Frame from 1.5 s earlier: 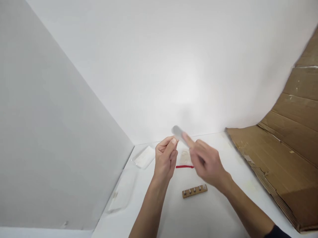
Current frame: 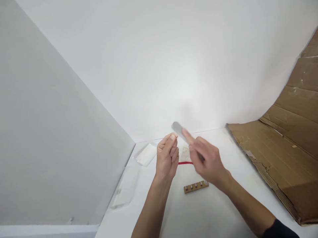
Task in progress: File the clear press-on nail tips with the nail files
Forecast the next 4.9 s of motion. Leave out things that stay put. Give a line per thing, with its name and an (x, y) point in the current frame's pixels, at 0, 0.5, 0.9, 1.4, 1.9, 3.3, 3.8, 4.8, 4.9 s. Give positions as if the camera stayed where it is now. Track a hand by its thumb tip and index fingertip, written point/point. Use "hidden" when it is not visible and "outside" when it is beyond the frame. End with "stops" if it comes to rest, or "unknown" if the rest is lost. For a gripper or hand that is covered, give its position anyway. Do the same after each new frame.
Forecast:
gray nail files: (186, 137) (186, 132) (186, 133) (182, 137) (185, 133) (186, 138) (191, 133) (196, 134) (195, 132)
clear press-on nail tip: (176, 136) (175, 133) (176, 133) (176, 135) (177, 138) (177, 139) (177, 142) (187, 138) (186, 137)
left hand: (177, 132)/(172, 146) (177, 132)/(176, 143) (176, 132)/(174, 145) (177, 133)/(177, 144) (176, 138)/(178, 144) (177, 138)/(175, 148) (177, 141)/(175, 150) (187, 136)/(185, 146) (187, 135)/(185, 144)
right hand: (190, 143)/(180, 127) (190, 143)/(180, 127) (189, 143)/(178, 127) (189, 143)/(179, 126) (189, 143)/(177, 130) (188, 144)/(175, 131) (193, 140)/(185, 123) (185, 143)/(187, 140) (185, 143)/(187, 135)

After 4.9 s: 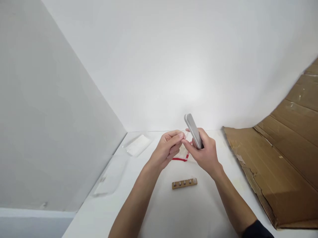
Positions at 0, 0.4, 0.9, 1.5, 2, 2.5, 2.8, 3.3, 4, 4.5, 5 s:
gray nail files: (194, 132) (184, 135) (185, 130) (185, 133) (185, 128) (187, 134) (182, 129) (184, 138) (186, 130) (198, 134) (201, 134)
clear press-on nail tip: (185, 135) (178, 134) (177, 132) (179, 135) (177, 132) (177, 134) (175, 131) (174, 134) (173, 133) (185, 141) (188, 134)
left hand: (187, 133)/(182, 142) (180, 133)/(177, 141) (177, 133)/(174, 138) (177, 134)/(177, 140) (177, 133)/(176, 139) (174, 133)/(174, 141) (175, 133)/(173, 140) (174, 132)/(173, 139) (175, 131)/(173, 138) (187, 142)/(183, 148) (185, 135)/(186, 137)
right hand: (183, 141)/(185, 133) (187, 140)/(179, 129) (189, 138)/(180, 127) (189, 137)/(181, 125) (189, 138)/(180, 126) (188, 139)/(180, 126) (188, 140)/(179, 127) (186, 143)/(176, 129) (188, 137)/(182, 126) (189, 134)/(189, 141) (190, 129)/(193, 136)

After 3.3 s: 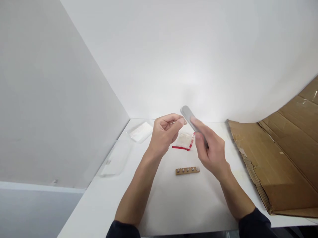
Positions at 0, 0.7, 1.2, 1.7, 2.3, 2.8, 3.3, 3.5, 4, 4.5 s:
gray nail files: (195, 126) (196, 118) (209, 123) (212, 123) (196, 120) (198, 123) (193, 122) (194, 122) (200, 119) (194, 122)
clear press-on nail tip: (185, 121) (184, 120) (196, 129) (198, 122) (187, 118) stops
left hand: (186, 119)/(183, 126) (187, 118)/(183, 125) (198, 130)/(193, 136) (196, 124)/(195, 126) (185, 118)/(186, 123) stops
right hand: (196, 131)/(188, 116) (199, 125)/(193, 114) (200, 122)/(198, 130) (203, 117)/(203, 125) (199, 129)/(195, 113) (199, 127)/(191, 113) (197, 129)/(189, 114) (197, 129)/(191, 114) stops

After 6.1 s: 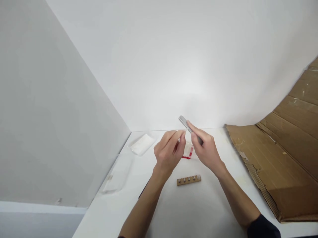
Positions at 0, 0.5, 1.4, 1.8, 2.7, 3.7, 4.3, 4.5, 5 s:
gray nail files: (191, 130) (193, 135) (193, 129) (194, 128) (193, 135) (199, 137) (198, 138) (203, 135) (194, 131)
clear press-on nail tip: (185, 131) (187, 133) (186, 131) (187, 131) (183, 132) (187, 144) (186, 142) (189, 142) (188, 134)
left hand: (181, 134)/(186, 135) (182, 134)/(187, 135) (180, 134)/(187, 135) (181, 135)/(188, 136) (179, 130)/(181, 134) (186, 142)/(183, 149) (184, 142)/(185, 149) (188, 140)/(189, 148) (188, 132)/(185, 140)
right hand: (196, 136)/(187, 122) (195, 138)/(188, 121) (196, 137)/(188, 122) (198, 137)/(189, 122) (197, 139)/(186, 123) (189, 152)/(185, 133) (186, 152)/(186, 146) (188, 146)/(191, 144) (197, 139)/(189, 123)

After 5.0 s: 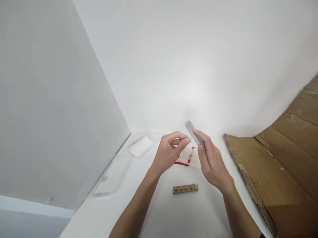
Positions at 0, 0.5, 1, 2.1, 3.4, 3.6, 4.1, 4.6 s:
gray nail files: (197, 137) (194, 138) (193, 133) (201, 134) (200, 138) (198, 137) (197, 140) (191, 142)
right hand: (200, 145)/(192, 129) (197, 143)/(187, 131) (198, 143)/(188, 129) (201, 144)/(192, 128) (201, 145)/(190, 130) (200, 146)/(189, 131) (198, 147)/(188, 132) (198, 147)/(187, 133)

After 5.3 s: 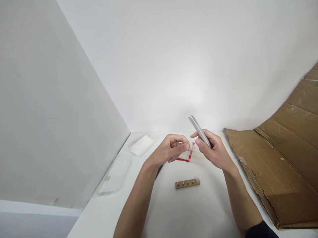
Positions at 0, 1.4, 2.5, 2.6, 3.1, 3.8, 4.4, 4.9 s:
gray nail files: (201, 132) (196, 130) (191, 128) (190, 133) (187, 134) (194, 130) (195, 128) (198, 128)
clear press-on nail tip: (190, 145) (186, 132) (182, 131) (183, 132) (183, 132) (184, 132) (180, 130) (180, 130)
left hand: (192, 147)/(187, 152) (184, 133)/(185, 137) (179, 133)/(181, 137) (180, 132)/(181, 137) (181, 133)/(182, 137) (181, 133)/(182, 138) (179, 131)/(178, 135) (179, 131)/(178, 136)
right hand: (196, 139)/(192, 140) (199, 137)/(194, 121) (195, 137)/(185, 124) (194, 138)/(184, 125) (194, 138)/(185, 126) (196, 137)/(186, 124) (196, 137)/(186, 124) (198, 137)/(189, 123)

